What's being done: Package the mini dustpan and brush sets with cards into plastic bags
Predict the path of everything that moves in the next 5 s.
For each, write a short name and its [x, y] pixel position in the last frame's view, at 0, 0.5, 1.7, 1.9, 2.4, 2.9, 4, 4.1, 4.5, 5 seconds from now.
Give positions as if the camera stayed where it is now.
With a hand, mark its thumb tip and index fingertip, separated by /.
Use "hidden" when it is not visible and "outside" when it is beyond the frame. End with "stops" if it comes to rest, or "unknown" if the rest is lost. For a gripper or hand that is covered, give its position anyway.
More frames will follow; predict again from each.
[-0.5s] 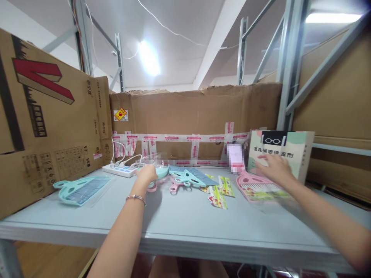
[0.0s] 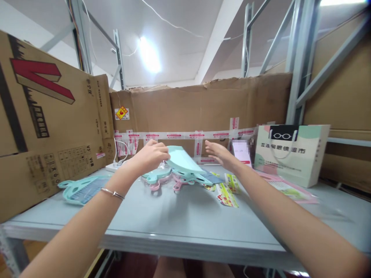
teal mini dustpan: [182, 161] [192, 155] [168, 145] [185, 164] [197, 178] [198, 183] [174, 161] [174, 161] [179, 166] [186, 166]
teal mini brush: [203, 178] [203, 178] [198, 151] [197, 158] [197, 175] [197, 182] [172, 161] [173, 161] [177, 166] [185, 168]
yellow-green label card: [225, 196] [225, 196] [225, 196] [225, 196] [225, 196] [225, 196] [219, 203] [214, 201] [197, 162] [188, 170]
left hand: [165, 160]/[166, 166] [178, 144]/[178, 144] [162, 149]/[163, 141] [184, 151]/[189, 148] [193, 159]/[195, 158] [193, 162]/[196, 163] [161, 149]/[161, 153] [161, 150]/[161, 154] [174, 155]/[173, 157] [186, 163]/[181, 159]
right hand: [205, 144]/[204, 147] [199, 152]/[199, 152] [207, 146]/[206, 146] [203, 138]/[201, 143] [191, 151]/[196, 151] [192, 155]/[197, 154] [204, 193]/[206, 188] [202, 183]/[207, 181] [206, 154]/[208, 155] [194, 158]/[202, 157]

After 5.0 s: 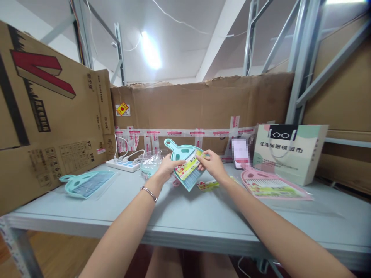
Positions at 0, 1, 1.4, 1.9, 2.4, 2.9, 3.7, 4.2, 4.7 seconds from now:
teal mini dustpan: [187, 162] [207, 150] [211, 149] [208, 151] [196, 162] [196, 154] [192, 155] [196, 151] [193, 162]
teal mini brush: [186, 164] [206, 150] [210, 149] [206, 151] [195, 162] [195, 155] [191, 155] [195, 152] [192, 162]
yellow-green label card: [190, 165] [209, 149] [213, 147] [210, 149] [196, 160] [195, 156] [193, 156] [197, 153] [193, 164]
clear plastic bag: [151, 163] [171, 156] [176, 154] [172, 162] [177, 155] [178, 142] [182, 141] [189, 145] [190, 155]
left hand: [186, 159]/[181, 155] [167, 151]/[170, 152] [160, 152]/[160, 154] [177, 165]/[173, 160] [175, 155]/[178, 157] [185, 156]/[190, 156] [181, 154]/[185, 155] [188, 152]/[179, 148] [186, 165]/[183, 159]
right hand: [195, 154]/[203, 154] [210, 151]/[213, 147] [213, 150]/[216, 145] [211, 151]/[213, 145] [199, 159]/[198, 155] [198, 154]/[198, 150] [195, 154]/[196, 151] [199, 153]/[200, 150] [201, 158]/[201, 158]

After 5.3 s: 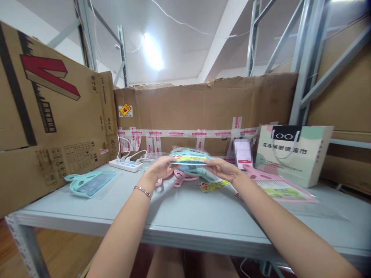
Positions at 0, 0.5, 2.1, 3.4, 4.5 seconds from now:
teal mini dustpan: [191, 158] [190, 156] [190, 151] [273, 181] [279, 185]
teal mini brush: [191, 156] [190, 154] [190, 149] [272, 178] [278, 183]
yellow-green label card: [190, 159] [190, 152] [190, 155] [271, 181] [281, 185]
clear plastic bag: [191, 157] [190, 156] [190, 153] [275, 183] [283, 188]
teal mini dustpan: [150, 169] [150, 169] [150, 169] [160, 169] [194, 154]
left hand: [180, 161]/[180, 158] [181, 162]/[180, 158] [178, 158]/[177, 152] [169, 173]/[167, 174] [180, 154]/[175, 149]
right hand: [203, 163]/[200, 158] [203, 157]/[205, 161] [202, 155]/[207, 155] [294, 179]/[297, 177] [196, 163]/[198, 156]

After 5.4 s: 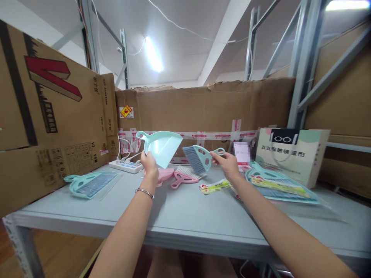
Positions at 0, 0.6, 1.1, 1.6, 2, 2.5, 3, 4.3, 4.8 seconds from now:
teal mini dustpan: [162, 147] [157, 145] [175, 153] [195, 172] [206, 184] [205, 182] [203, 183] [191, 170] hidden
teal mini brush: [200, 159] [196, 162] [224, 180] [212, 176] [206, 181] [205, 180] [203, 181] [190, 169] hidden
left hand: [151, 153]/[151, 148] [148, 152]/[147, 146] [162, 150]/[163, 147] [187, 158]/[190, 160] [197, 163]/[200, 164] [196, 165]/[197, 165] [195, 165]/[195, 169] [178, 155]/[179, 160] unknown
right hand: [210, 152]/[212, 157] [217, 146]/[219, 152] [223, 141]/[223, 147] [212, 145]/[211, 141] [203, 149]/[214, 148] [204, 156]/[205, 160] [203, 159]/[202, 161] [213, 154]/[211, 152] [217, 192]/[218, 183]

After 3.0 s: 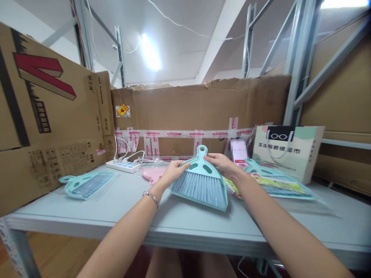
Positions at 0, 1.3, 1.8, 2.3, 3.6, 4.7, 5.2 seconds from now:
teal mini dustpan: [201, 181] [188, 168] hidden hidden [184, 152] [189, 155] [214, 147]
teal mini brush: [200, 179] [187, 168] hidden hidden [182, 152] [188, 154] [213, 146]
yellow-green label card: [210, 185] [210, 185] [211, 186] [199, 175] [186, 150] [193, 154] [219, 147]
left hand: [192, 164]/[193, 168] [176, 153]/[177, 159] unknown
right hand: [200, 158]/[200, 159] [210, 152]/[209, 151] [215, 190]/[215, 181] [200, 173]/[201, 174] [200, 154]/[198, 152] [195, 156]/[195, 152] [213, 148]/[216, 146]

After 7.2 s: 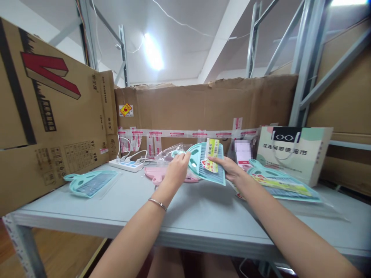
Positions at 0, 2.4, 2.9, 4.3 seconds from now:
teal mini dustpan: [206, 161] [198, 165] [199, 161] [194, 151]
teal mini brush: [205, 161] [197, 163] [198, 160] [194, 150]
yellow-green label card: [212, 155] [196, 162] [198, 160] [195, 155]
clear plastic bag: [175, 158] [195, 158] [198, 159] [195, 154]
left hand: [183, 162]/[189, 157] [191, 163]/[192, 162] [188, 160]/[189, 161] [184, 156]/[184, 159]

